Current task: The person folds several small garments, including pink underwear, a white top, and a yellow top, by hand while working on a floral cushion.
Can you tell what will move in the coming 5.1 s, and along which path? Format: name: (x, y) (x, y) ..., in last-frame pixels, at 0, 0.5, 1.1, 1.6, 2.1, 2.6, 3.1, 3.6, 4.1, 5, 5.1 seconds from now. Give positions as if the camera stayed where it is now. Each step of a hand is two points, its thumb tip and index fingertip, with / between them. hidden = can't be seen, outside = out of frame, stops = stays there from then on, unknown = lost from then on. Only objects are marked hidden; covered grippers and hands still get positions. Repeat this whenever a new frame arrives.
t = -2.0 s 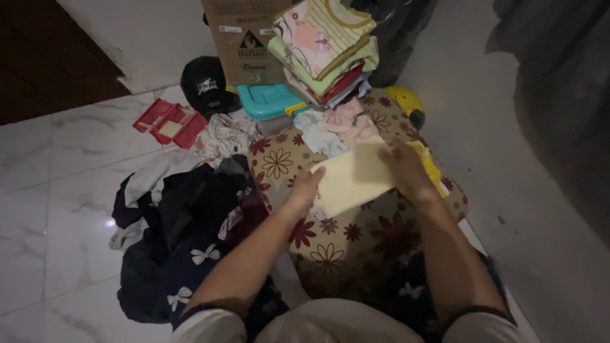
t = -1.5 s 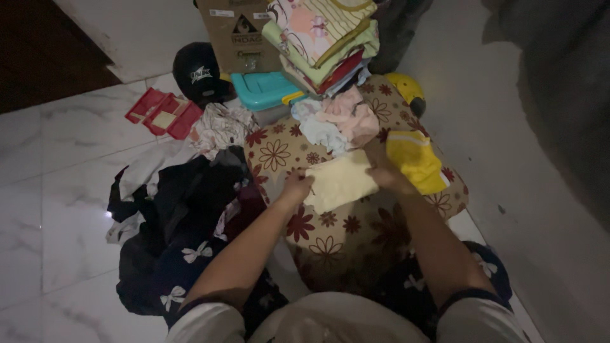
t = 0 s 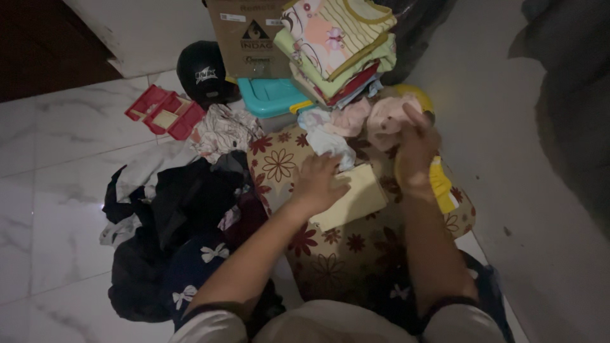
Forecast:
pale yellow folded garment: (349, 198) (349, 218) stops
pink underwear: (392, 121) (356, 159) (349, 155) (355, 159) (346, 163) (336, 165) (347, 162) (345, 154) (333, 167) (352, 153) (348, 154)
left hand: (347, 190)/(339, 156) (344, 155)/(345, 140) (338, 144)/(337, 132) (330, 140)/(332, 136) (307, 121)/(317, 123) (340, 137)/(346, 132) (345, 163)/(346, 124) (299, 126)/(303, 114) (323, 133)/(338, 138) (320, 139)/(326, 124) (316, 137)/(321, 126)
right hand: (404, 126)/(404, 111) (383, 156)/(383, 134) (345, 191)/(354, 131) (374, 150)/(365, 143) (372, 143)/(370, 132) (349, 164)/(354, 142) (373, 149)/(374, 138) (393, 142)/(401, 141) (348, 164)/(353, 159) (399, 133)/(404, 125) (392, 138)/(404, 120)

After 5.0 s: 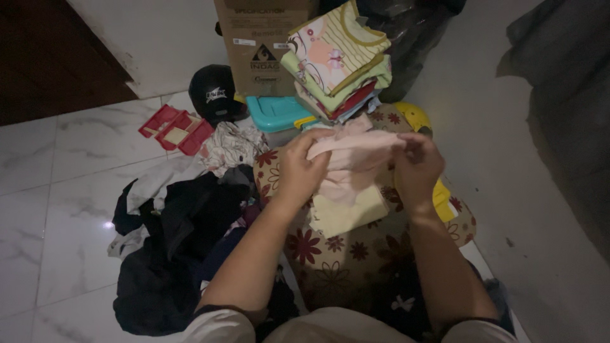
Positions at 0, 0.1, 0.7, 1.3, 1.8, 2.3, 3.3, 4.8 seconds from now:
pink underwear: (352, 160) (348, 162) (334, 149) (324, 142) (343, 159) (355, 158) (310, 170) (349, 159)
left hand: (323, 149)/(328, 135) (319, 147)/(323, 137) (293, 135)/(307, 127) (278, 129)/(278, 112) (282, 132)/(290, 133) (295, 157)/(312, 155) (301, 150)/(305, 156) (279, 144)/(274, 142)
right hand: (396, 144)/(400, 137) (389, 149)/(399, 131) (378, 152)/(376, 153) (386, 150)/(388, 143) (428, 141)/(414, 137) (445, 135)/(437, 135) (326, 179)/(327, 176) (412, 144)/(432, 146)

